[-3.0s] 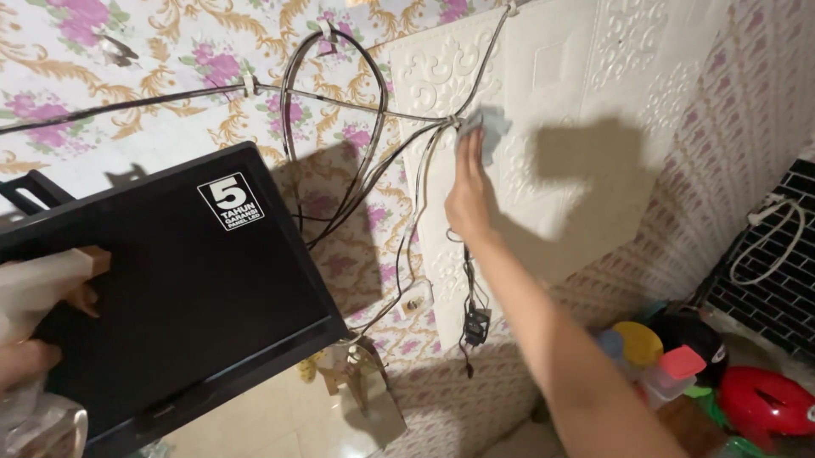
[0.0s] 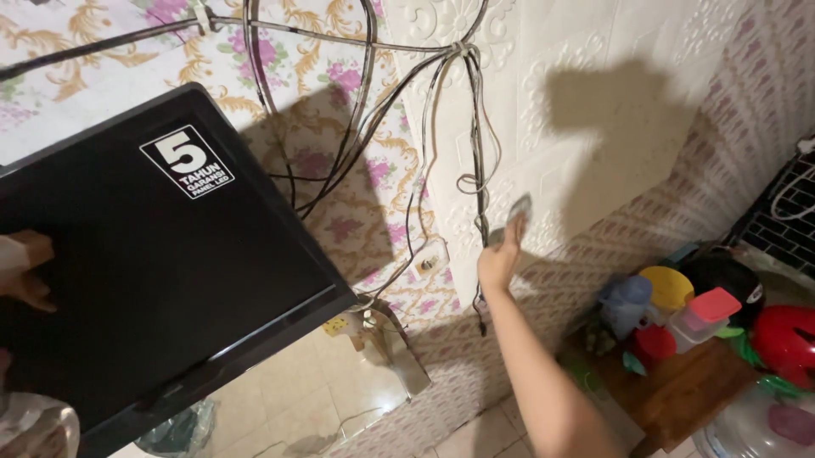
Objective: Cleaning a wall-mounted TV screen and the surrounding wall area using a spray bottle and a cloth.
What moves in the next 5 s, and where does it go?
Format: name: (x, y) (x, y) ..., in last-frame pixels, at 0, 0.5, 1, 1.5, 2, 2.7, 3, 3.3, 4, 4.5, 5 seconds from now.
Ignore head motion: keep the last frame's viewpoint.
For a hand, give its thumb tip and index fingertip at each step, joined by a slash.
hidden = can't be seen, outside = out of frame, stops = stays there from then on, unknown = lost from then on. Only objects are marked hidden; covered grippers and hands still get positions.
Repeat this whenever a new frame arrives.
grey cleaning cloth: (517, 214) (488, 276) (434, 246) (467, 234) (469, 320) (415, 276) (416, 242) (448, 168) outside outside outside
right hand: (497, 243)/(512, 208) (481, 292)/(485, 269) (426, 294)/(415, 256) (452, 272)/(459, 239) (458, 326)/(473, 296) (433, 236)/(421, 230) (438, 216)/(429, 210) (508, 145)/(474, 132) outside outside outside

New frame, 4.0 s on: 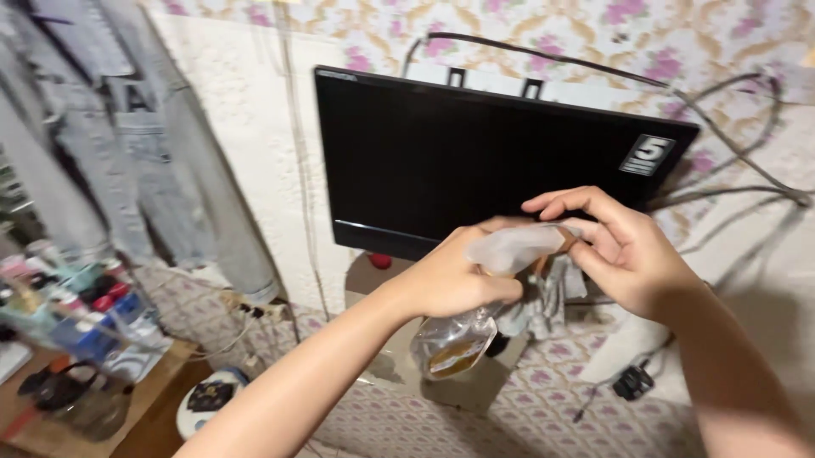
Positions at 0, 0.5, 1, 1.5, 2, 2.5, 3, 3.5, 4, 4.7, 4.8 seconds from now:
grey cleaning cloth: (548, 295) (322, 131) (235, 123) (333, 133) (323, 140) (334, 148) (336, 157) (339, 192) (319, 135) (447, 126) (484, 137)
clear spray bottle with gold collar: (478, 305) (348, 219) (463, 148) (452, 121) (476, 146) (469, 154) (426, 134) (416, 132) (422, 131) (509, 167) (544, 164)
left hand: (516, 293)/(543, 252) (371, 192)/(352, 146) (247, 142)/(210, 105) (330, 147)/(341, 132) (308, 144)/(319, 127) (325, 150)/(335, 141) (326, 185)/(333, 166) (335, 204)/(342, 194) (344, 176)/(334, 130) (457, 177)/(476, 140) (484, 196)/(513, 165)
right hand: (569, 247)/(548, 218) (337, 273)/(341, 163) (435, 127)/(444, 71) (407, 87)/(407, 59) (440, 97)/(442, 68) (436, 108)/(434, 76) (396, 122)/(384, 66) (388, 125)/(382, 90) (392, 127)/(389, 90) (476, 155)/(464, 88) (512, 148)/(503, 79)

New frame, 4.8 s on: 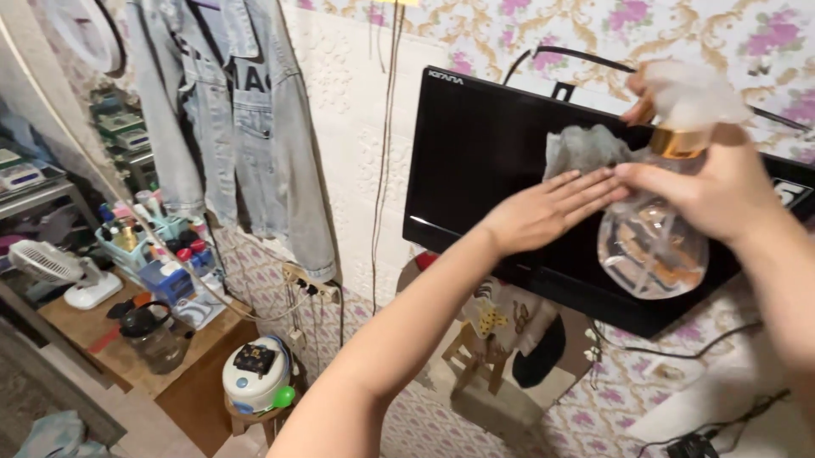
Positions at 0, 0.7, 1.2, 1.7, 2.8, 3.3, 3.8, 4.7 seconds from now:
grey cleaning cloth: (583, 155) (644, 190) (583, 166) (631, 173) (694, 147) (620, 218) (496, 245) (586, 245)
clear spray bottle with gold collar: (665, 191) (738, 238) (631, 254) (674, 238) (525, 107) (520, 142) stops
left hand: (570, 218)/(611, 190) (625, 277)/(670, 227) (560, 268)/(610, 207) (685, 294)/(663, 192) (575, 52)/(562, 59) (561, 121)/(553, 135) stops
right hand: (627, 168)/(637, 92) (704, 206)/(731, 162) (596, 240)/(641, 162) (639, 213)/(677, 171) (726, 180)/(697, 132) (580, 261)/(614, 219) (485, 290)/(495, 247) (547, 290)/(586, 249)

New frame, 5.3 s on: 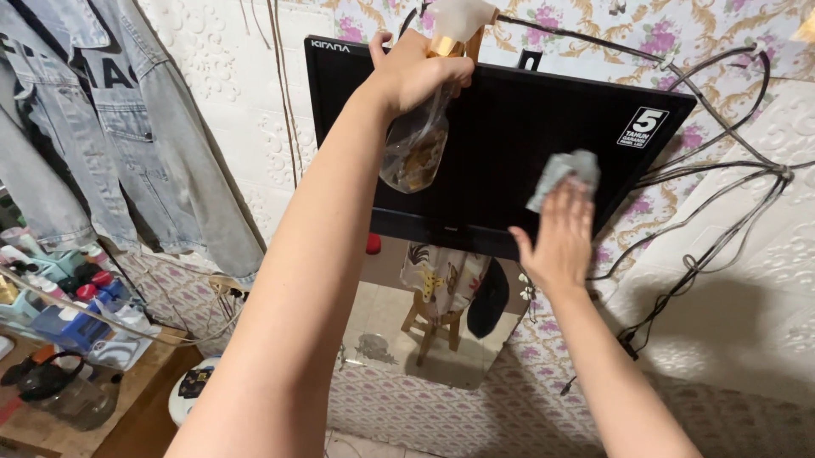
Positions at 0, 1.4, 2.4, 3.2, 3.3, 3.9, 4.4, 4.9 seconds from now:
grey cleaning cloth: (565, 178) (529, 68) (516, 82) (523, 81) (504, 78) (602, 99) (583, 93) (387, 56)
clear spray bottle with gold collar: (428, 102) (426, 99) (340, 106) (346, 112) (346, 113) (341, 114) stops
left hand: (465, 72)/(459, 86) (466, 75)/(456, 86) (363, 71)/(348, 49) (368, 77)/(361, 46) (370, 81)/(363, 41) (364, 87)/(363, 57) (361, 88)/(359, 48) (361, 89)/(362, 41)
right hand: (512, 226)/(559, 185) (486, 132)/(528, 68) (526, 79)/(518, 64) (539, 86)/(529, 59) (518, 88)/(513, 60) (626, 103)/(621, 83) (594, 105)/(595, 80) (404, 70)/(400, 40)

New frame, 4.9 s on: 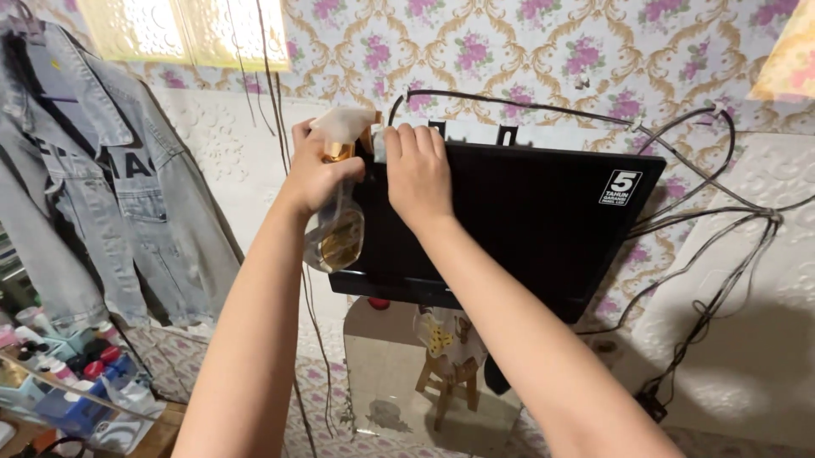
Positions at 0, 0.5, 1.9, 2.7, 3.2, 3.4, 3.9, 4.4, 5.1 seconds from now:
grey cleaning cloth: (381, 144) (540, 167) (479, 160) (517, 159) (419, 155) (491, 162) (576, 167) (404, 152) (591, 170)
right hand: (396, 154)/(392, 130) (561, 169)/(553, 149) (503, 165)/(490, 143) (533, 168)/(527, 145) (440, 159)/(430, 137) (516, 170)/(501, 144) (588, 174)/(583, 149) (421, 162)/(414, 135) (618, 178)/(604, 153)

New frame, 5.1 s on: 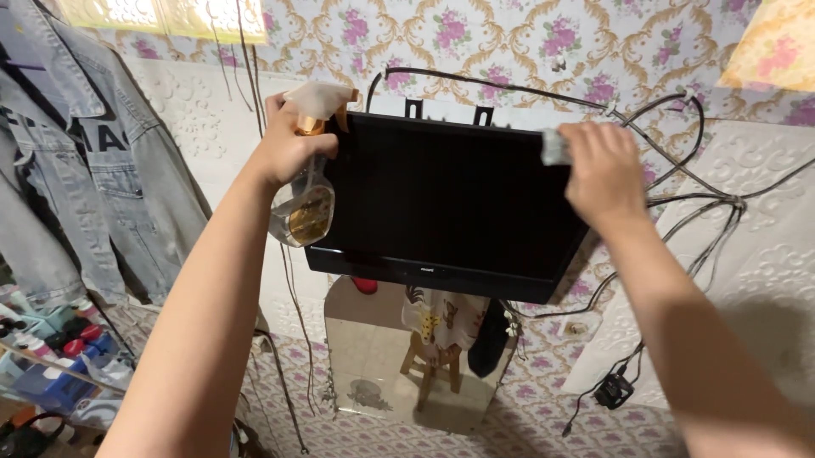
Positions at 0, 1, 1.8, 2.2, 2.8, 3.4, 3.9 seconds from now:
grey cleaning cloth: (555, 146) (361, 128) (562, 147) (397, 133) (467, 140) (563, 147) (361, 128)
right hand: (580, 154)/(567, 129) (379, 133)/(372, 110) (580, 151)/(567, 128) (417, 140)/(409, 115) (492, 146)/(476, 122) (578, 152)/(576, 140) (375, 131)/(372, 109)

